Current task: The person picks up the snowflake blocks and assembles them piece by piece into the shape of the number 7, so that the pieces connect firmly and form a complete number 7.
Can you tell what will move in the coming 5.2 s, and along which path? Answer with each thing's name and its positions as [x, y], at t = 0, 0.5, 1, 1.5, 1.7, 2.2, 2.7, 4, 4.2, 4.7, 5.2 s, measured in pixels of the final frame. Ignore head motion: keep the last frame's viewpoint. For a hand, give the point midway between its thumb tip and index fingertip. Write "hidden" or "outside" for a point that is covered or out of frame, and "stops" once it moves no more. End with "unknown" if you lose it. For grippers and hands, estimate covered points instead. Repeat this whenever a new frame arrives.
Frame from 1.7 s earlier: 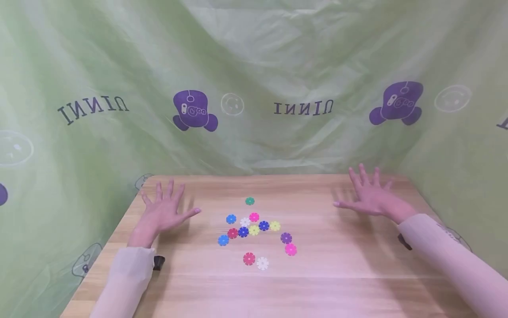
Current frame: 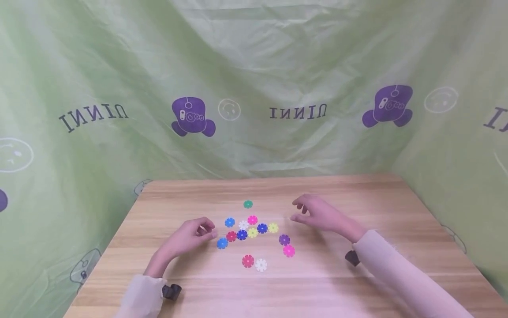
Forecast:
light blue snowflake block: [222, 243] [222, 243] [223, 242] [223, 242] [223, 242] [225, 241] [243, 230] [264, 219] stops
yellow snowflake block: [273, 228] [273, 228] [273, 228] [274, 229] [273, 228] [277, 230] [274, 221] [273, 218] stops
left hand: [213, 234] [220, 243] [222, 245] [221, 247] [221, 247] [224, 245] [241, 232] [262, 219] [263, 221] [262, 220] [260, 217]
right hand: [293, 213] [277, 225] [273, 229] [275, 232] [275, 232] [280, 232] [277, 223] stops

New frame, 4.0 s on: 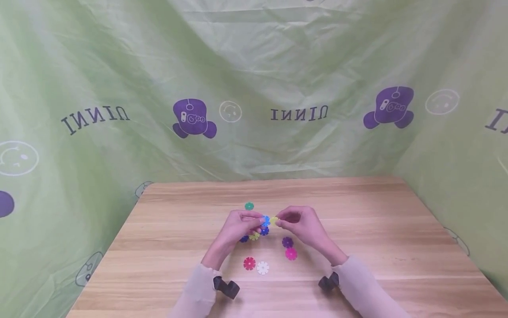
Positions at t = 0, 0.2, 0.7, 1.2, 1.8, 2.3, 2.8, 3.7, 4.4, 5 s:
medium blue snowflake block: [231, 224] [231, 224] [231, 224] [231, 224] [231, 224] [232, 223] [232, 224] [243, 220] [256, 218] [257, 219]
left hand: [264, 221] [264, 222] [264, 222] [261, 219] [234, 219] [234, 224] [233, 228] [240, 223] [254, 220] [257, 222]

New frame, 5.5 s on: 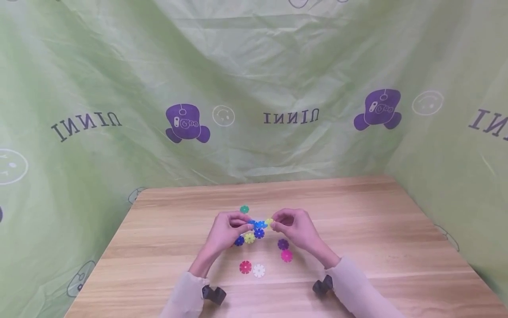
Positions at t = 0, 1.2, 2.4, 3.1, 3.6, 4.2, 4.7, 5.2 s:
red snowflake block: [229, 243] [229, 243] [229, 241] [229, 241] [229, 245] [230, 241] [240, 226] [242, 221]
left hand: [252, 226] [252, 224] [230, 245] [229, 247] [228, 250] [231, 241] [239, 226] [242, 221]

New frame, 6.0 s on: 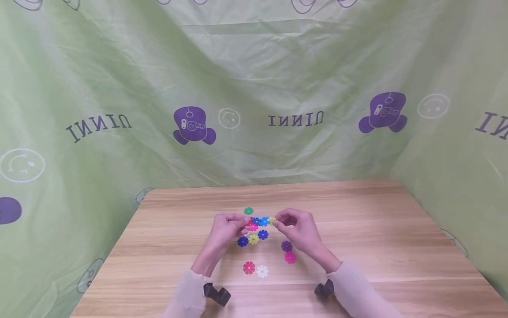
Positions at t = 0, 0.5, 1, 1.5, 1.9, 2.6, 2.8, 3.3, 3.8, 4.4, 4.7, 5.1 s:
light blue snowflake block: [264, 222] [263, 221] [270, 217] [278, 214] [278, 215] [280, 218] [280, 218] [278, 220] [278, 218] [276, 220] [277, 222] [274, 225]
yellow snowflake block: [272, 220] [271, 221] [278, 216] [286, 213] [287, 214] [288, 217] [287, 217] [286, 219] [285, 218] [285, 220] [285, 221] [282, 225]
medium blue snowflake block: [256, 222] [255, 219] [262, 216] [269, 214] [269, 214] [271, 217] [271, 217] [270, 219] [269, 218] [268, 219] [269, 222] [266, 224]
red snowflake block: [249, 223] [248, 221] [253, 216] [260, 214] [261, 214] [261, 217] [262, 217] [261, 220] [259, 217] [260, 219] [261, 223] [257, 223]
green snowflake block: [248, 211] [248, 211] [248, 211] [248, 211] [249, 211] [251, 211] [252, 214] [249, 217] stops
right hand: [274, 224] [273, 226] [280, 220] [289, 218] [290, 219] [291, 221] [290, 221] [289, 222] [288, 222] [287, 223] [287, 225] [284, 228]

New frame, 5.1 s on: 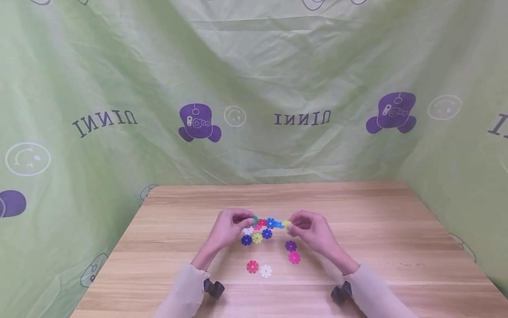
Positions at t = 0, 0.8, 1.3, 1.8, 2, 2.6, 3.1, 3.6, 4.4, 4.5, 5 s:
yellow snowflake block: [287, 225] [283, 239] [287, 230] [288, 229] [289, 228] [288, 226] stops
medium blue snowflake block: [271, 223] [272, 227] [280, 215] [282, 213] [284, 212] [284, 210] stops
red snowflake block: [262, 223] [264, 223] [276, 208] [279, 206] stops
green snowflake block: [255, 220] [259, 216] [272, 200] [276, 198] stops
pink snowflake block: [258, 227] [258, 227] [258, 227] [258, 227] [257, 225] [258, 225] [257, 224] [262, 223] [272, 228] stops
left hand: [254, 221] [256, 215] [254, 215] [256, 221] [259, 224] [258, 227] [257, 228] [261, 225] [272, 232] stops
right hand: [289, 228] [286, 240] [290, 233] [292, 231] [293, 230] [293, 228] [292, 230] [292, 228] stops

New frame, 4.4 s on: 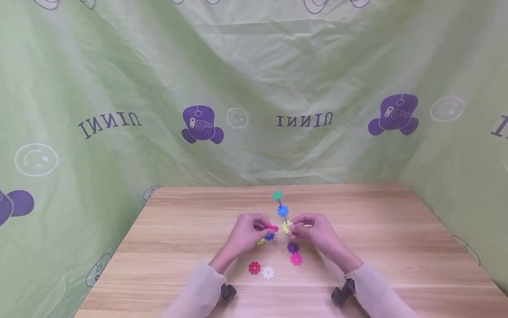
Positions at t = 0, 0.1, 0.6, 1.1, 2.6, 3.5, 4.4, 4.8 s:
pink snowflake block: [274, 229] [275, 229] [277, 229] [279, 231] [282, 224] stops
white snowflake block: [250, 233] [250, 233] [250, 233] [250, 233] [250, 233] [250, 230] [253, 228] [261, 230]
left hand: [274, 233] [275, 233] [277, 233] [279, 236] [254, 228] [250, 234] [253, 232] [259, 230]

